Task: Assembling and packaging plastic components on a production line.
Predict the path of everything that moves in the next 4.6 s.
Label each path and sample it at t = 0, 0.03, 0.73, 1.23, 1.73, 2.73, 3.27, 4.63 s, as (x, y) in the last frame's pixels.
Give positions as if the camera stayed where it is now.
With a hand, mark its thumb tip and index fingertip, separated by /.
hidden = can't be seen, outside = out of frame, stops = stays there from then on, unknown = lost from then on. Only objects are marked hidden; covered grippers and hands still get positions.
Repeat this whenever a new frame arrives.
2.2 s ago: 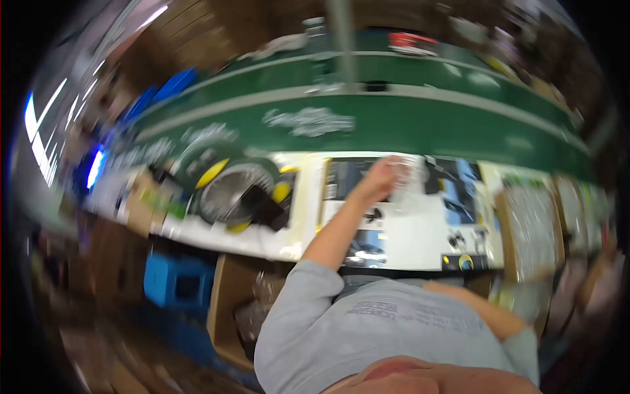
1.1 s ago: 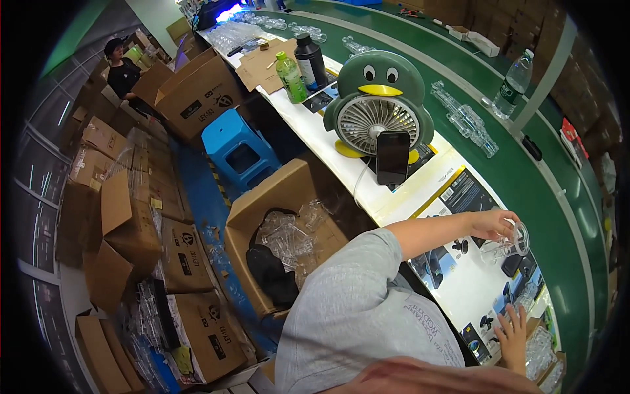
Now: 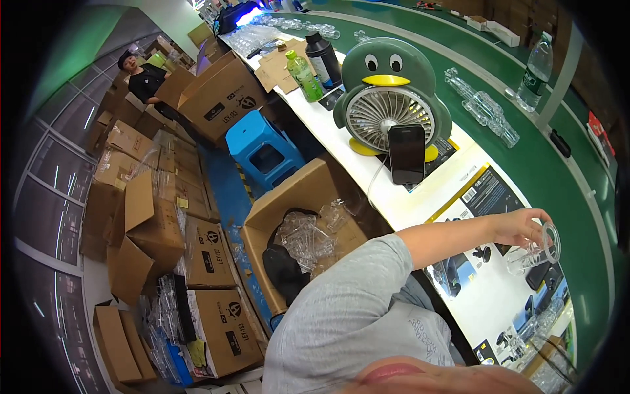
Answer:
clear plastic flanged cup part: (534, 249) (534, 249) (535, 285) (530, 382) (542, 353) (501, 267) (508, 268) (512, 277)
clear plastic body with side tubes: (538, 323) (538, 323) (538, 323) (538, 323) (538, 323) (524, 200) (514, 193) (551, 237)
left hand: (542, 242)/(550, 226) (541, 242)/(549, 226) (531, 267)/(553, 243) (531, 208)/(539, 210) (533, 226)/(535, 226) (515, 159)/(532, 175) (494, 137)/(512, 149) (548, 225)/(560, 198)
right hand: (468, 360)/(468, 351) (473, 363)/(472, 355) (513, 294)/(535, 277) (514, 374)/(521, 361) (530, 361)/(540, 343) (505, 277)/(513, 255) (503, 270)/(502, 259) (492, 287)/(512, 264)

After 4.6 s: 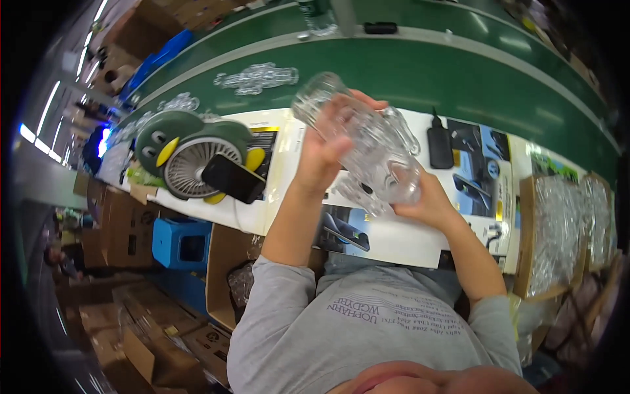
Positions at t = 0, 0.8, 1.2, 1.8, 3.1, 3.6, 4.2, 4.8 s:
clear plastic flanged cup part: (402, 184) (415, 209) (397, 239) (310, 74) (299, 77) stops
clear plastic body with side tubes: (352, 138) (413, 138) (411, 194) (373, 73) (352, 78) stops
left hand: (339, 132)/(346, 88) (433, 183)/(410, 121) (446, 219)/(438, 149) (405, 97)/(416, 71) (307, 265)/(313, 264) (302, 277)/(295, 279) (292, 275)/(295, 261) (269, 286)/(282, 214)
right hand: (393, 209)/(395, 172) (408, 198)/(418, 172) (408, 202)/(412, 177) (399, 179)/(391, 166) (403, 176)/(396, 172) (407, 175)/(401, 172) (407, 175)/(403, 172) (428, 163)/(424, 154)

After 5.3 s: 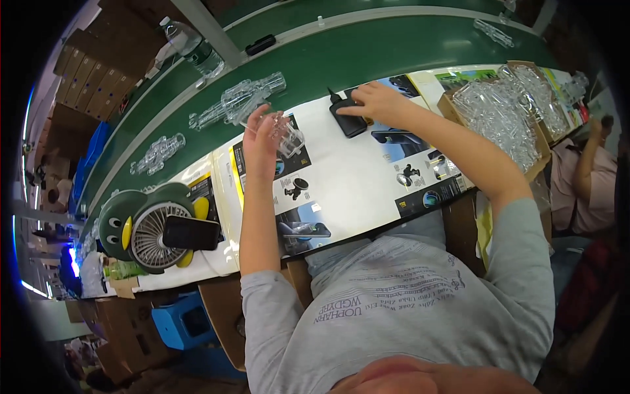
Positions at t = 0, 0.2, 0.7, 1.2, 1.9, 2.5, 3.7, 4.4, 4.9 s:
clear plastic flanged cup part: (282, 132) (271, 131) (282, 133) (291, 135) (292, 136) (292, 136) (295, 133) (294, 136) (298, 144)
black glue bottle with nozzle: (348, 116) (348, 117) (363, 105) (367, 116) (366, 114) (368, 113) (370, 104) stops
left hand: (267, 121)/(267, 109) (279, 131)/(266, 117) (289, 136)/(273, 120) (298, 136)/(284, 120) (300, 136)/(287, 120) (300, 137)/(285, 119) (297, 140)/(285, 124) (287, 141)/(279, 124) (288, 144)/(289, 130)
right hand: (367, 108)/(342, 106) (358, 114)/(333, 120) (348, 109)/(351, 91) (357, 116)/(356, 102) (357, 113)/(354, 101) (359, 111)/(356, 99) (365, 99)/(361, 91) stops

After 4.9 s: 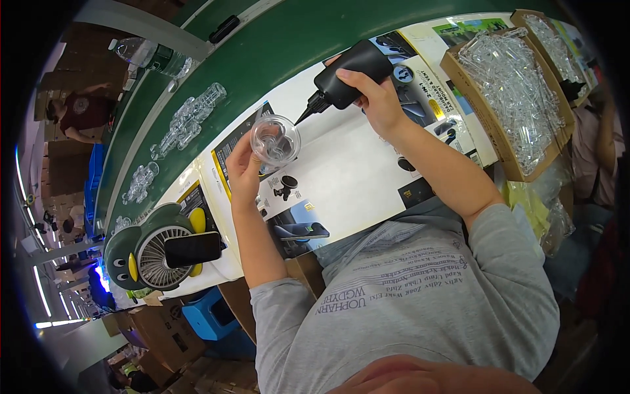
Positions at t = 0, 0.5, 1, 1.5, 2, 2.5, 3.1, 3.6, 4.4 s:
clear plastic flanged cup part: (276, 141) (289, 156) (292, 166) (298, 186) (306, 193) (310, 190) (308, 191) (282, 149) (295, 119)
black glue bottle with nozzle: (351, 76) (353, 74) (350, 78) (346, 87) (341, 93) (339, 99) (342, 92) (321, 87) (339, 90)
left hand: (263, 144)/(263, 125) (275, 158)/(281, 137) (279, 165)/(289, 145) (285, 179)/(302, 165) (295, 184)/(314, 175) (302, 184)/(317, 175) (295, 191)/(308, 168) (272, 163)/(268, 131) (281, 148)/(265, 123)
right hand: (344, 73)/(337, 63) (346, 73)/(335, 62) (344, 74)/(332, 64) (339, 89)/(327, 78) (335, 99)/(323, 85) (332, 101)/(316, 93) (335, 98)/(323, 84) (345, 97)/(315, 78) (304, 146)/(292, 114)

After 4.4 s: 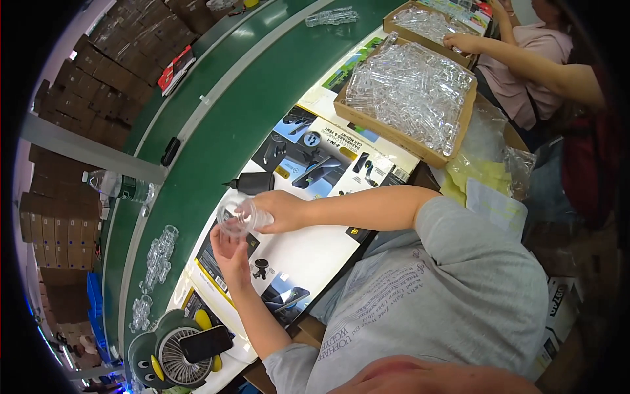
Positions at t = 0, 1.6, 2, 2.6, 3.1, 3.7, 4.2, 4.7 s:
clear plastic flanged cup part: (243, 215) (248, 178) stops
left hand: (241, 240)/(223, 225) (226, 227)/(229, 226) stops
right hand: (259, 233)/(241, 211) (253, 207)/(249, 191) stops

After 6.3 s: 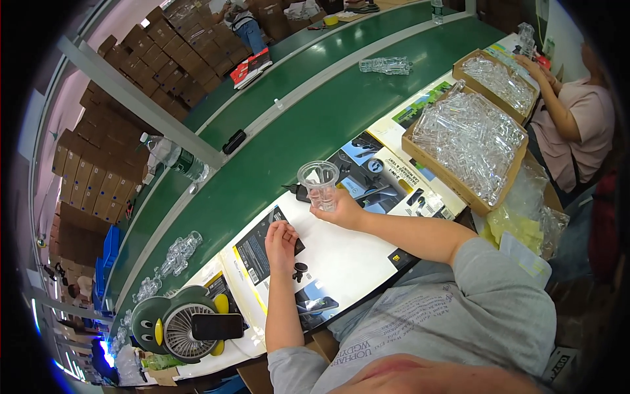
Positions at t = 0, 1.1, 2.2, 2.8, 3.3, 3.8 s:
clear plastic flanged cup part: (320, 184) (326, 181) (401, 66) (367, 57) (303, 193) (307, 226)
clear plastic body with side tubes: (386, 66) (386, 66) (386, 66) (348, 76) (269, 205) (242, 228)
right hand: (313, 211)/(313, 197) (313, 205)/(309, 191) (393, 59)/(394, 64) (354, 61)/(358, 66) (302, 214)/(297, 203) (311, 240)/(306, 226)

